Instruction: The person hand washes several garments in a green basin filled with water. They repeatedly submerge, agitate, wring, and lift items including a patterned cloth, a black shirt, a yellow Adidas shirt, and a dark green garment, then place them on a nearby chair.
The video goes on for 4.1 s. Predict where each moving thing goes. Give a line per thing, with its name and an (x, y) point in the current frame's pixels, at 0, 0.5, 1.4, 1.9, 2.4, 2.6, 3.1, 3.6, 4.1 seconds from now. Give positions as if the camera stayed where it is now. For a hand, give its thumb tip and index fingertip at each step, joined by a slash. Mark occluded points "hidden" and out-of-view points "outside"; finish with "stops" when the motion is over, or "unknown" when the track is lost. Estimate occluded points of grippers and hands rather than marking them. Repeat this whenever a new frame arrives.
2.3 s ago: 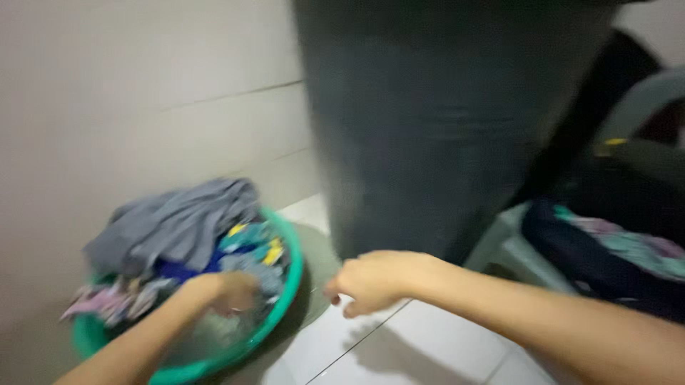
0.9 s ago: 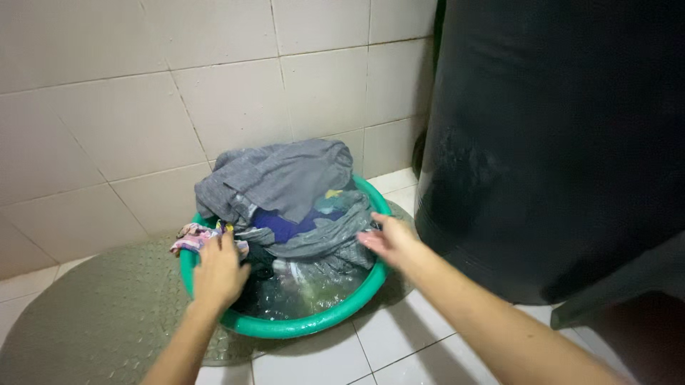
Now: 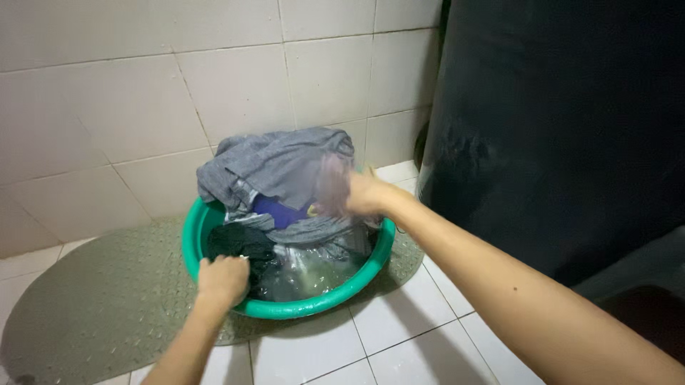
pink and yellow patterned cloth: (333, 184) (343, 201) stops
dark green garment: (242, 251) (267, 270) (330, 236) (291, 278) (271, 260) (276, 262) (299, 248) (285, 215) (279, 239)
left hand: (243, 285)/(237, 278) (319, 219)/(324, 221) (308, 210)/(324, 218) (262, 291)/(241, 249) (259, 211)/(267, 216) (251, 220)/(236, 208) (305, 250)/(307, 231) (199, 185)/(143, 160) (237, 252)/(200, 216)
right hand: (340, 206)/(339, 179) (306, 251)/(300, 239) (347, 200)/(349, 192) (330, 269)/(324, 231) (294, 270)/(293, 261) (320, 260)/(318, 260) (311, 199)/(296, 187) (378, 218)/(358, 197) (297, 212)/(309, 200)

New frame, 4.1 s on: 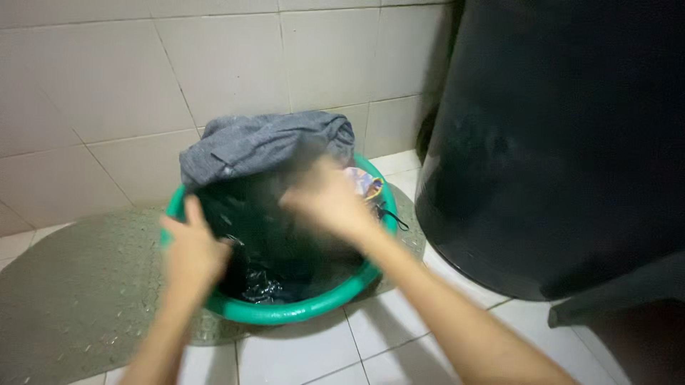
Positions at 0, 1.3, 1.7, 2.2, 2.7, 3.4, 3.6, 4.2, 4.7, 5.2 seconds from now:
dark green garment: (273, 235) (257, 220) (281, 239) (288, 283) (279, 227) (327, 188) (302, 157) (293, 217) (340, 202) (375, 212)
left hand: (227, 244)/(186, 203) (272, 149)/(244, 114) (270, 178)/(262, 172) (287, 288)/(284, 266) (289, 182)/(296, 193) (283, 249)/(251, 225) (336, 215)/(299, 186) (240, 182)/(255, 171) (294, 181)/(313, 171) (283, 236)/(323, 263)
right hand: (294, 204)/(308, 190) (296, 151)/(295, 147) (274, 164)/(279, 139) (304, 308)/(306, 281) (263, 264)/(292, 213) (351, 119)/(337, 108) (330, 122)/(307, 109) (346, 238)/(333, 210) (392, 206)/(343, 195) (354, 161)/(364, 153)

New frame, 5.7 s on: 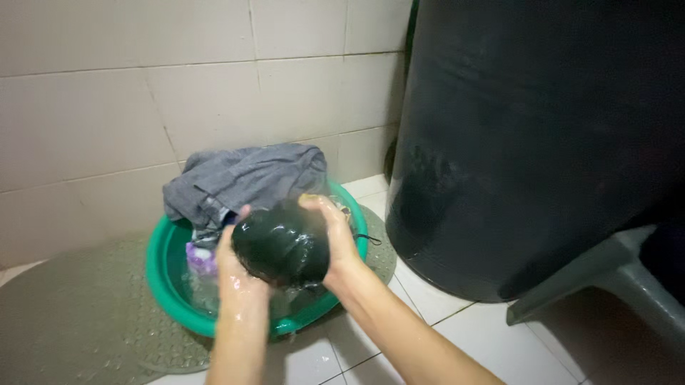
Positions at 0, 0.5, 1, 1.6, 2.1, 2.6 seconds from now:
dark green garment: (280, 246) (323, 284) (487, 265) outside outside outside
left hand: (244, 220)/(255, 219) (345, 335)/(354, 317) (469, 317)/(480, 293) outside outside (666, 241)/(641, 234)
right hand: (302, 204)/(295, 205) (279, 256)/(287, 244) (398, 226)/(396, 230) outside outside outside

